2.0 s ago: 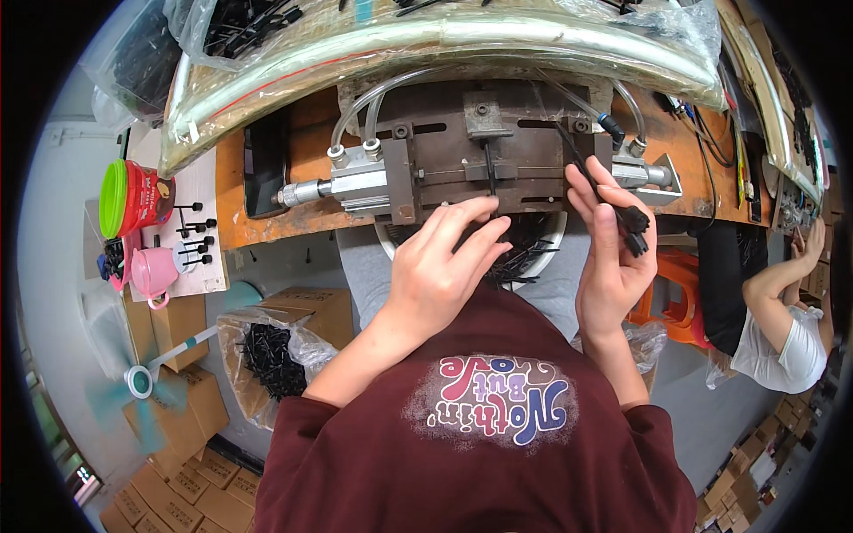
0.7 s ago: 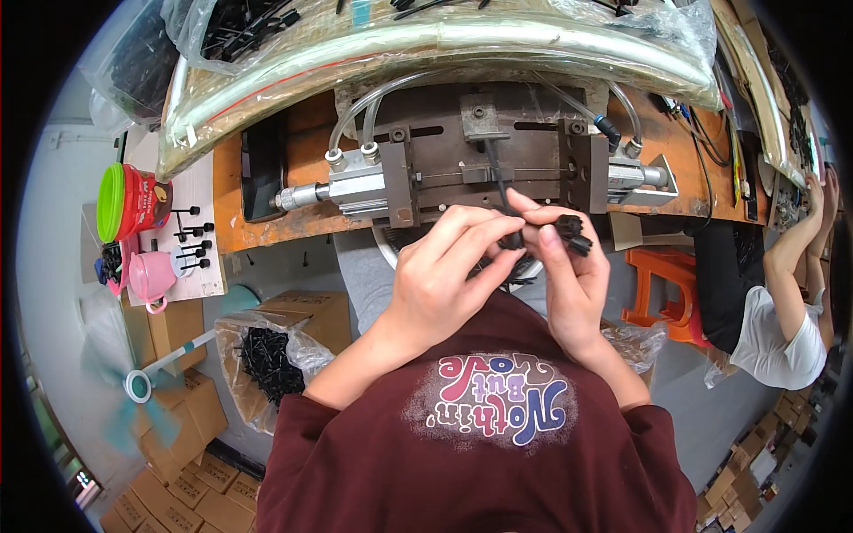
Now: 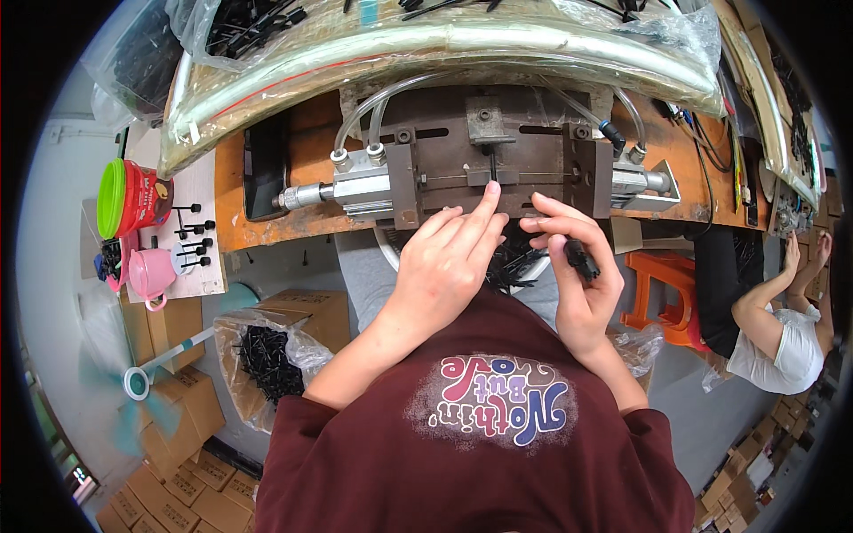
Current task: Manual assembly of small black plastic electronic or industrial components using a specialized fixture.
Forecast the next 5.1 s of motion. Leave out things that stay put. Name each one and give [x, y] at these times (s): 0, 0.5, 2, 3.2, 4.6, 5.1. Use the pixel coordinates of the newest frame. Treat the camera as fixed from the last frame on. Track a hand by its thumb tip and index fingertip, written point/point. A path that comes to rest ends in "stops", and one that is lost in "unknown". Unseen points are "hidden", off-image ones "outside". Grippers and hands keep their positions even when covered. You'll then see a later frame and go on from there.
bunch of black plastic stems: [580, 257] [556, 265] [556, 278] [554, 266] [518, 214] [494, 159]
black plastic applicator stem: hidden hidden [496, 162] [493, 184] hidden hidden
left hand: [494, 241]/[497, 219] [485, 242]/[492, 218] [484, 237]/[494, 217] [530, 287]/[533, 244] [484, 283]/[489, 257] [491, 324]/[483, 295]
right hand: [548, 238]/[540, 225] [519, 248]/[511, 236] [521, 257]/[516, 239] [543, 248]/[537, 202] [514, 252]/[520, 234] [499, 236]/[501, 220]

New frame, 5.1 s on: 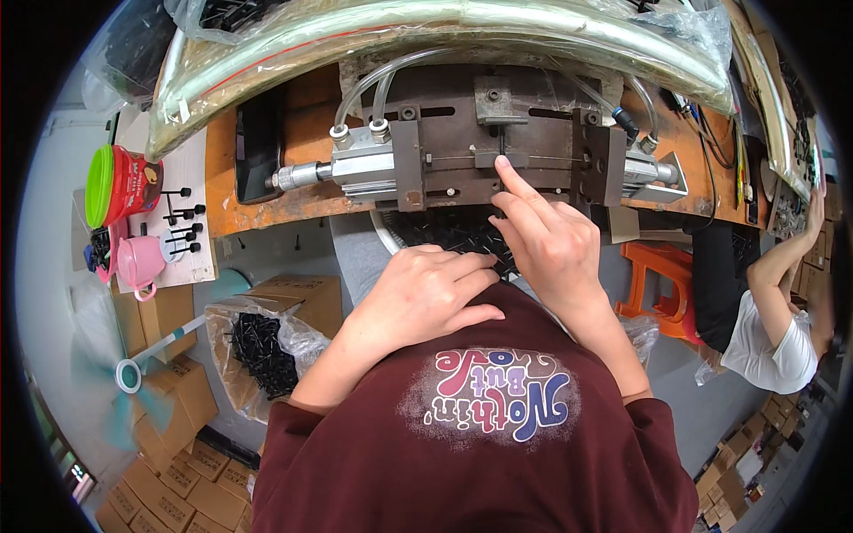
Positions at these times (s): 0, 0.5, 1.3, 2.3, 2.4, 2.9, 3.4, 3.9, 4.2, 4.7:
bunch of black plastic stems: hidden hidden hidden hidden hidden hidden outside [605, 165] [627, 146] [613, 172]
black plastic applicator stem: hidden hidden hidden hidden hidden hidden hidden [518, 177] [487, 170] [500, 144]
left hand: [494, 313]/[486, 282] [507, 305]/[500, 290] [572, 488]/[632, 391] [458, 287]/[425, 208] [468, 289]/[448, 230] [460, 271]/[483, 245] [492, 198]/[521, 162] [474, 221]/[483, 165] [492, 243]/[494, 220] [502, 223]/[504, 201]
right hand: [504, 221]/[507, 205] [503, 221]/[505, 206] [486, 438]/[502, 430] [582, 78]/[575, 46] [573, 1]/outside outside outside [580, 163]/[574, 133] [615, 164]/[620, 133] [597, 182]/[610, 155]

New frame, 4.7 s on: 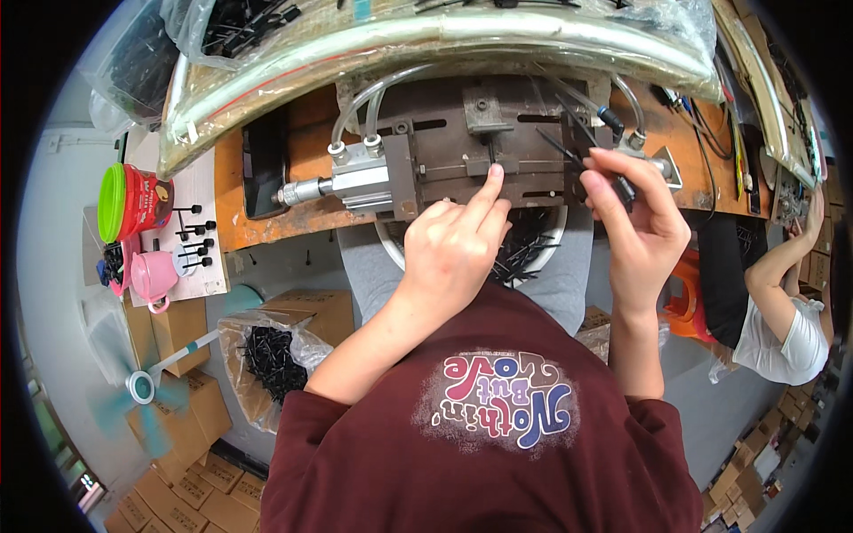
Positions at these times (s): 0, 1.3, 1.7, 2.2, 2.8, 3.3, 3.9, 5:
bunch of black plastic stems: [600, 171] [454, 191] [462, 187] [494, 149] hidden hidden hidden hidden
black plastic applicator stem: hidden [491, 155] [491, 175] hidden hidden hidden hidden hidden
bunch of black plastic stems: hidden hidden hidden outside [591, 22] [604, 139] [581, 181] [547, 200]
left hand: [499, 230]/[499, 207] [463, 249]/[446, 158] [469, 250]/[470, 215] [500, 229]/[499, 209] [521, 214]/[512, 155] [490, 247]/[497, 221] [513, 245]/[518, 203] [503, 207]/[495, 177]
right hand: [585, 182]/[595, 154] [507, 235]/[500, 210] [530, 148]/[536, 126] outside [603, 6]/[586, 6] [606, 126]/[584, 119] [595, 164]/[569, 165] [539, 235]/[549, 211]

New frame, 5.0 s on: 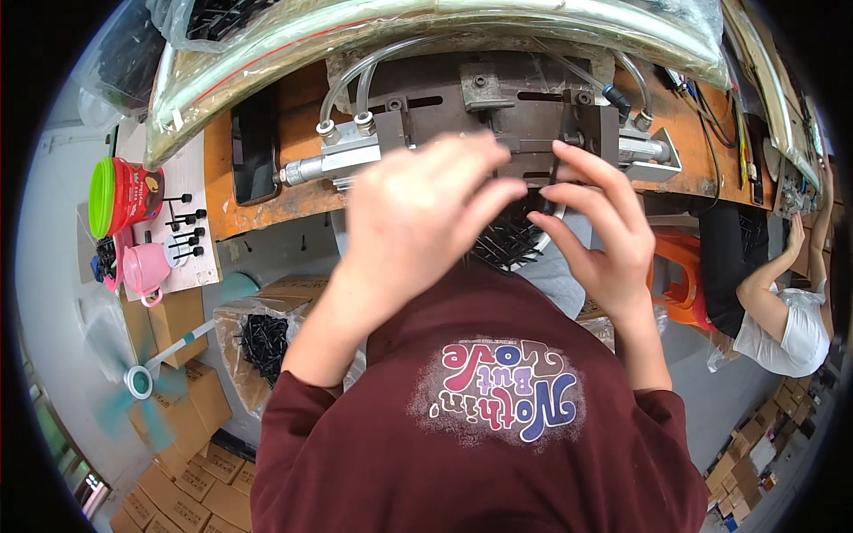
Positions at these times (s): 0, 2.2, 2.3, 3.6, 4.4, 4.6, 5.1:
bunch of black plastic stems: [550, 180] [594, 105] [598, 106] [451, 39] [491, 129] [490, 128] hidden
bunch of black plastic stems: hidden hidden hidden hidden outside [582, 10] [579, 223]
black plastic applicator stem: hidden hidden hidden hidden outside [470, 97] [470, 97]
left hand: [503, 186]/[494, 154] [499, 214]/[497, 190] [499, 215]/[497, 191] [480, 112]/[460, 70] [498, 210]/[497, 189] [503, 212]/[502, 183] [519, 192]/[516, 149]
right hand: [542, 217]/[553, 190] [580, 137]/[582, 112] [584, 152]/[588, 125] outside outside outside [531, 198]/[536, 177]

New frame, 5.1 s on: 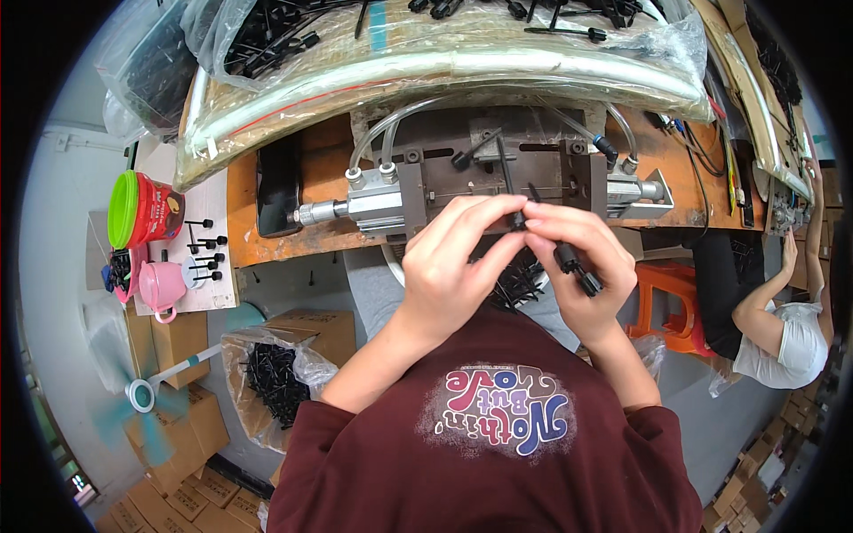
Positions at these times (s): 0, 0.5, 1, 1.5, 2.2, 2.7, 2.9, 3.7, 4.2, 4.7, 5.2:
bunch of black plastic stems: [570, 260] [600, 258] [582, 256] [600, 260] [588, 229] [573, 235] [537, 227] [495, 179] hidden hidden hidden
black plastic applicator stem: [475, 149] [475, 149] [475, 149] [475, 149] [475, 149] [491, 135] [498, 130] [479, 195] [483, 208] [491, 208] [493, 184]
black plastic applicator stem: [509, 184] [496, 186] [497, 200] hidden hidden hidden hidden hidden hidden hidden hidden
left hand: [520, 235]/[517, 198] [500, 255]/[498, 237] [524, 279]/[518, 243] [499, 263]/[498, 240] [500, 207]/[501, 193] [463, 161]/[470, 144] [475, 152]/[474, 139] [480, 269]/[472, 224] [481, 272]/[478, 239] [499, 277]/[494, 240] [502, 252]/[500, 235]
right hand: [530, 240]/[533, 222] [570, 238]/[588, 210] [574, 251]/[552, 211] [578, 233]/[570, 201] [548, 258]/[574, 232] [545, 267]/[562, 247] [530, 261]/[537, 238] [511, 251]/[510, 242] outside/[649, 524] outside [585, 395]/[593, 377]

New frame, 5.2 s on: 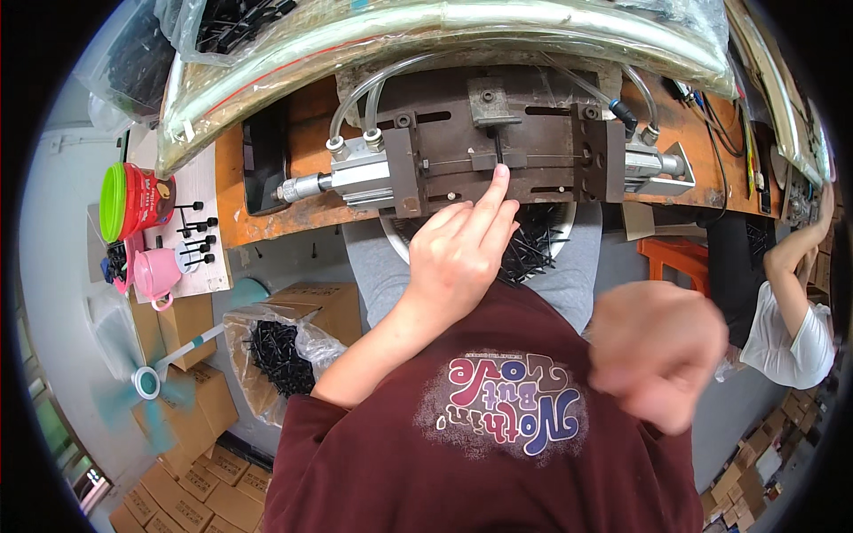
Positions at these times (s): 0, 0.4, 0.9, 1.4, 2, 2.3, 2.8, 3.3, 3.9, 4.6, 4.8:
bunch of black plastic stems: hidden hidden hidden hidden outside outside [515, 43] [527, 174] [455, 180] [513, 190] [515, 190]
black plastic applicator stem: hidden hidden hidden hidden hidden hidden hidden [543, 185] [499, 143] hidden hidden
left hand: [508, 226]/[506, 207] [509, 225]/[508, 204] [511, 231]/[509, 212] [496, 304]/[506, 269] outside outside [484, 85]/[496, 56] [517, 210]/[528, 173] [444, 216]/[446, 177] [519, 253]/[518, 213] [525, 255]/[528, 217]
right hand: [595, 407]/[606, 387] [435, 357]/[419, 358] [420, 365]/[399, 368] [424, 354]/[402, 354] [446, 357]/[463, 348] [477, 347]/[488, 339] [517, 234]/[541, 209] [525, 238]/[543, 217] [514, 223]/[510, 208] [509, 249]/[518, 209] [519, 251]/[527, 218]

